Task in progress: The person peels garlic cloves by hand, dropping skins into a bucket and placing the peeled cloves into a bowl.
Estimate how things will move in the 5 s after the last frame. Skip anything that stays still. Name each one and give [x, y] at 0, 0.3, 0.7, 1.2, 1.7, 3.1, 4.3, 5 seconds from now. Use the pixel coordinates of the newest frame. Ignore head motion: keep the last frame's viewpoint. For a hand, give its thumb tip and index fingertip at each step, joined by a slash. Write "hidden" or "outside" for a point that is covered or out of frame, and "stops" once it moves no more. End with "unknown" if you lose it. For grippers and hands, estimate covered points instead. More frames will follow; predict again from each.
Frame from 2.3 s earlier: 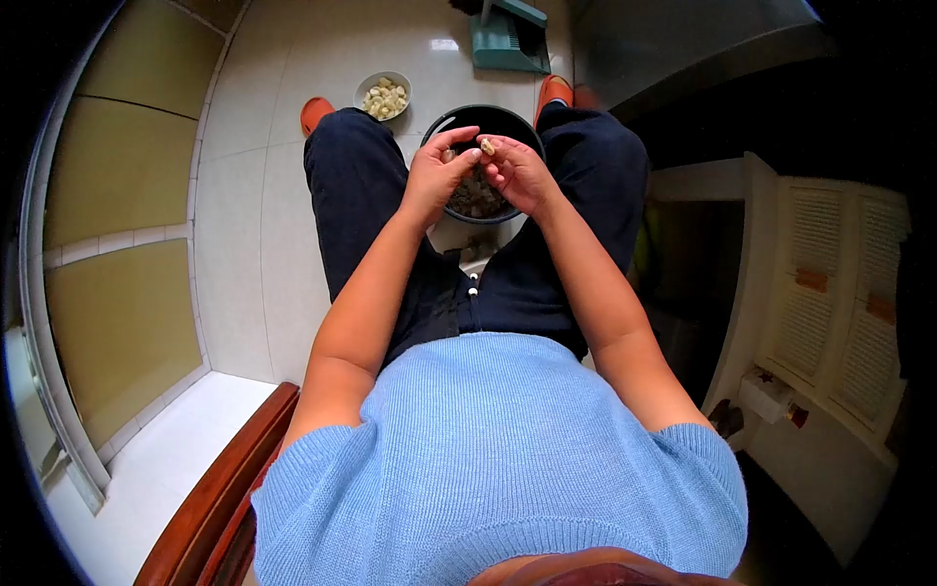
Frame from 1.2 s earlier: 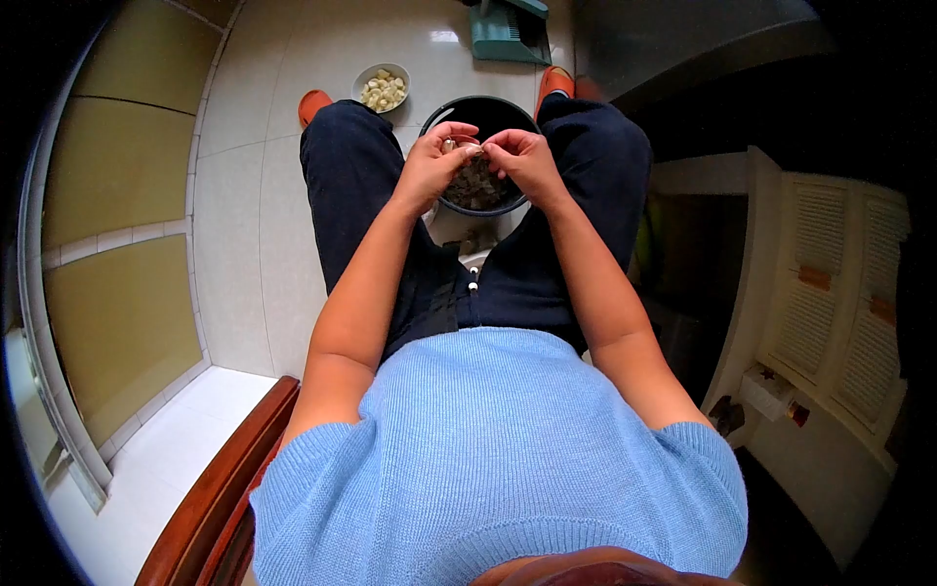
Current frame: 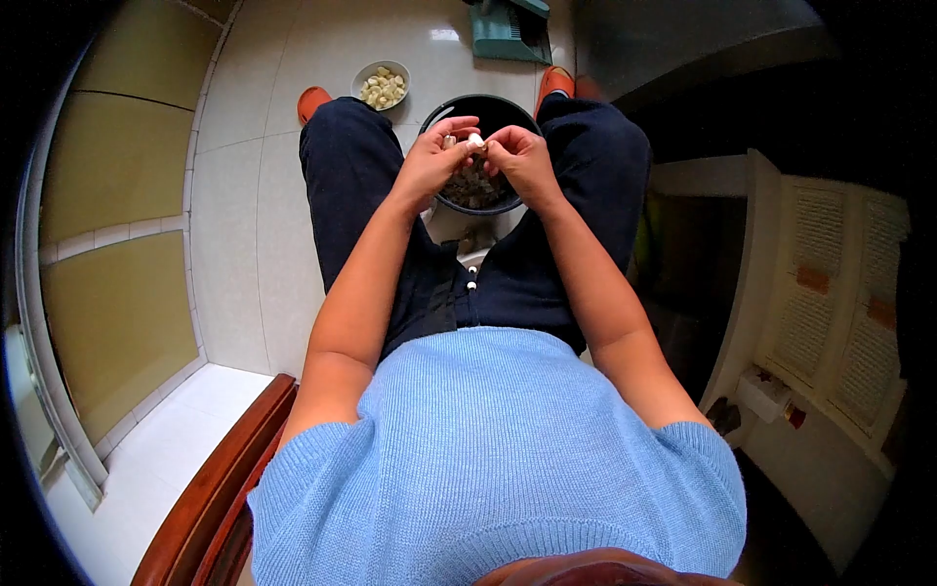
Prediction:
left hand: [479, 146]/[481, 123] [483, 152]/[485, 133] [478, 144]/[483, 131] [462, 130]/[469, 126] [468, 135]/[472, 125] [462, 133]/[468, 122] [481, 141]/[483, 130] [466, 136]/[469, 138]
right hand: [484, 145]/[484, 150] [491, 138]/[486, 142] [490, 141]/[485, 143] [495, 141]/[491, 144] [495, 146]/[495, 151] [496, 135]/[493, 139] [491, 134]/[484, 129] [486, 149]/[487, 145]

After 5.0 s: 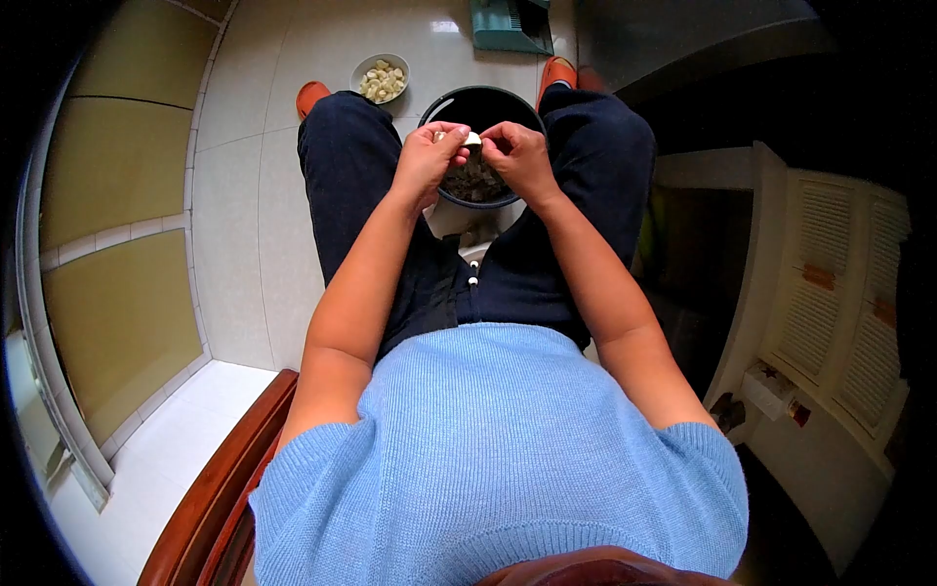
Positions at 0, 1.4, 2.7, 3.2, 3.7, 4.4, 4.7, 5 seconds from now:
right hand: [487, 142]/[488, 137] [489, 136]/[492, 139] [507, 129]/[508, 133] [507, 133]/[509, 134] [500, 137]/[502, 137] [485, 129]/[479, 126] [487, 132]/[480, 129] [490, 132]/[484, 132]

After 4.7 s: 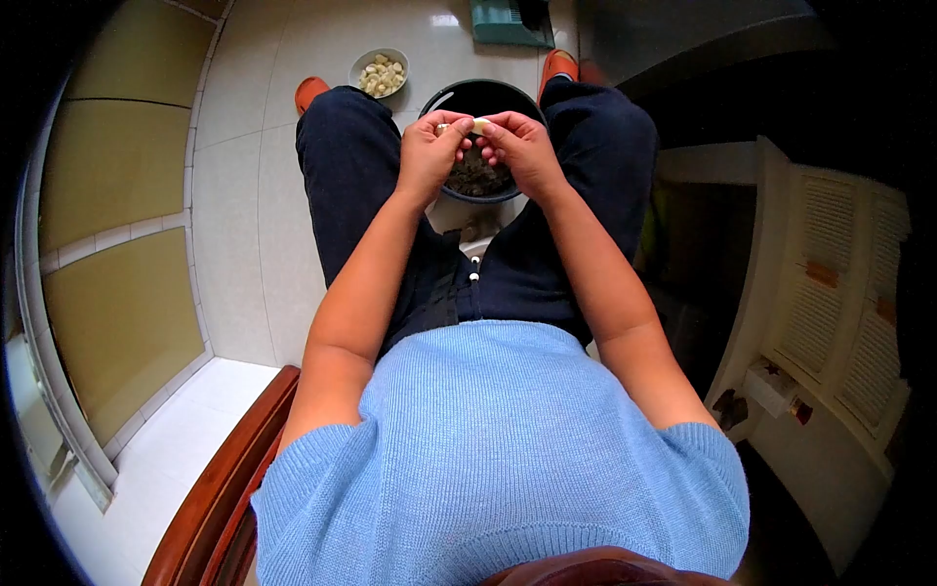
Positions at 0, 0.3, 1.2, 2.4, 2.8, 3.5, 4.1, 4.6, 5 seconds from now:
plump garlic clove: [479, 126] [478, 128] [471, 122] [491, 115] [497, 125] [517, 136] [500, 142] [496, 132] [493, 130]
handful of garlic cloves: [441, 127] [441, 129] [437, 128] hidden hidden hidden hidden [469, 135] [465, 131]
left hand: [471, 122]/[473, 121] [468, 120]/[471, 121] [462, 124]/[460, 124] [462, 115]/[464, 121] [438, 102]/[439, 108] [516, 143]/[513, 133] [496, 148]/[489, 145] [486, 132]/[479, 132] [481, 127]/[473, 129]
right hand: [486, 126]/[479, 123] [490, 126]/[483, 126] [481, 124]/[474, 120] [497, 116]/[484, 119] [493, 125]/[487, 133] [508, 133]/[506, 135] [496, 138]/[489, 146] [502, 132]/[494, 123] [499, 131]/[489, 121]

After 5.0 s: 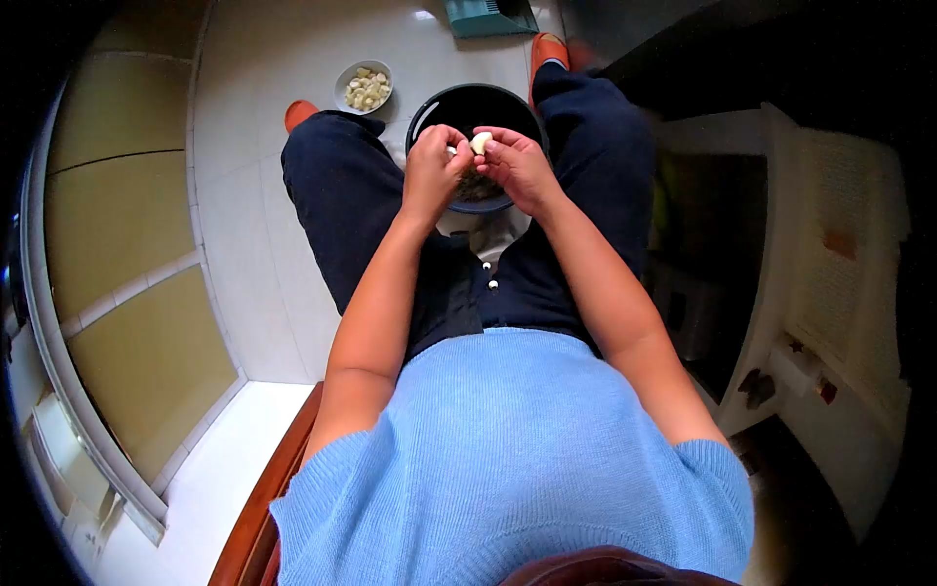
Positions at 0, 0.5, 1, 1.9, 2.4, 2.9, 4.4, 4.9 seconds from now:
plump garlic clove: [480, 142] [485, 145] [484, 140] [481, 142] [484, 139] [500, 137] [474, 122] hidden
left hand: [466, 142]/[460, 146] [453, 128]/[446, 128] [472, 138]/[466, 136] [477, 140]/[474, 141] [469, 134]/[470, 137] [462, 135]/[462, 127] [437, 135]/[454, 120] [444, 142]/[461, 128]
right hand: [486, 142]/[475, 132] [490, 148]/[477, 134] [488, 144]/[478, 128] [482, 147]/[473, 132] [487, 144]/[477, 127] [503, 136]/[490, 125] [469, 120]/[458, 125] [465, 152]/[463, 142]

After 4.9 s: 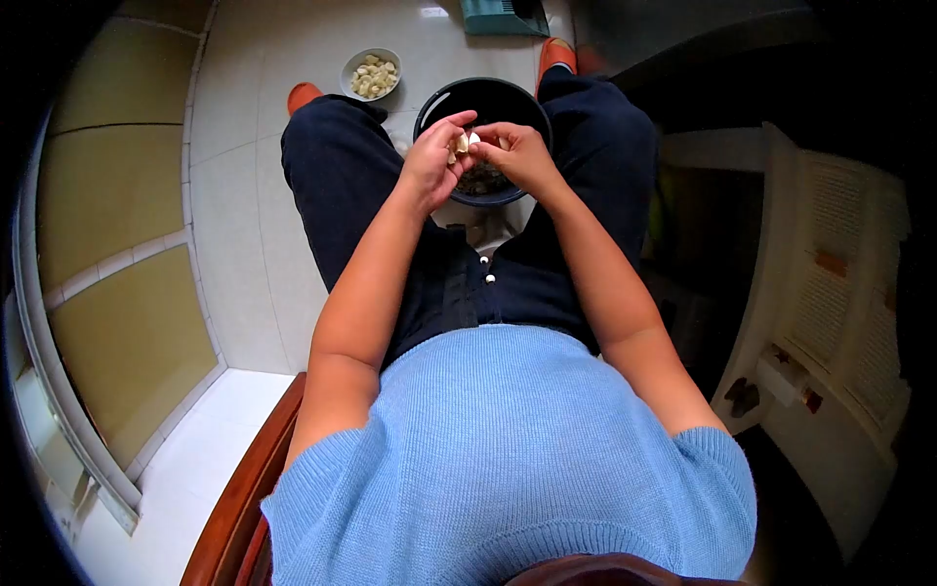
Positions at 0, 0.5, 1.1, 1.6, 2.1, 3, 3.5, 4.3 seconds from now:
slender garlic clove: [474, 139] [490, 125] [491, 132] [483, 137] [483, 135] [494, 121] [496, 120] [490, 129]
handful of garlic cloves: [460, 145] [457, 129] [465, 137] [457, 138] [456, 137] [444, 127] [457, 129] [456, 132]
left hand: [456, 129]/[474, 118] [482, 130]/[482, 123] [482, 133]/[480, 132] [484, 141]/[474, 143] [483, 139]/[470, 143] [460, 121]/[457, 120] [482, 126]/[478, 122] [483, 135]/[480, 136]
right hand: [476, 142]/[475, 132] [500, 122]/[494, 127] [501, 121]/[487, 123] [491, 126]/[480, 132] [490, 127]/[476, 129] [499, 124]/[490, 113] [504, 123]/[496, 112] [495, 132]/[487, 122]

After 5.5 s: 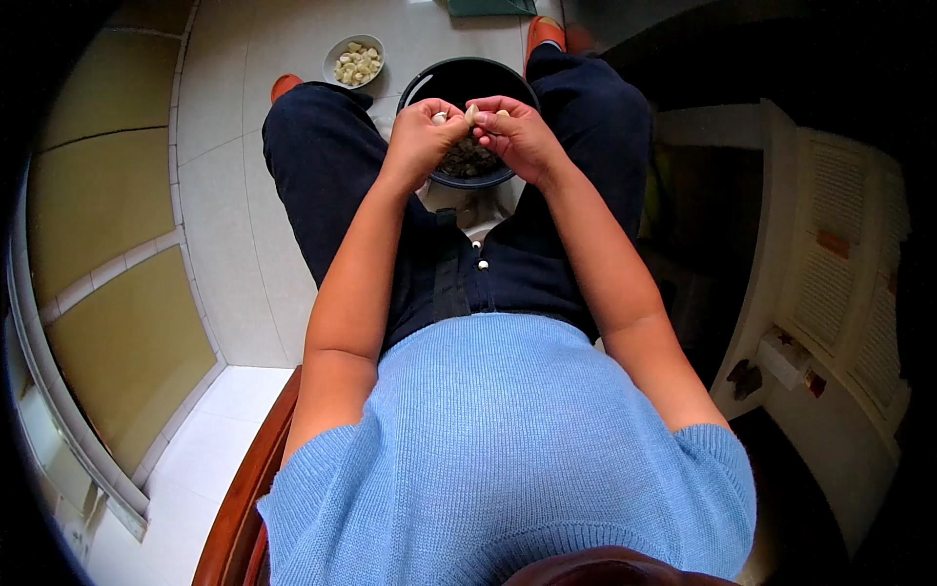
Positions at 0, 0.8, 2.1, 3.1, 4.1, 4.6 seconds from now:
left hand: [470, 117]/[464, 121] [469, 119]/[469, 126] [458, 110]/[454, 111] [467, 114]/[465, 110] [465, 108]/[457, 111] [455, 103]/[454, 106]

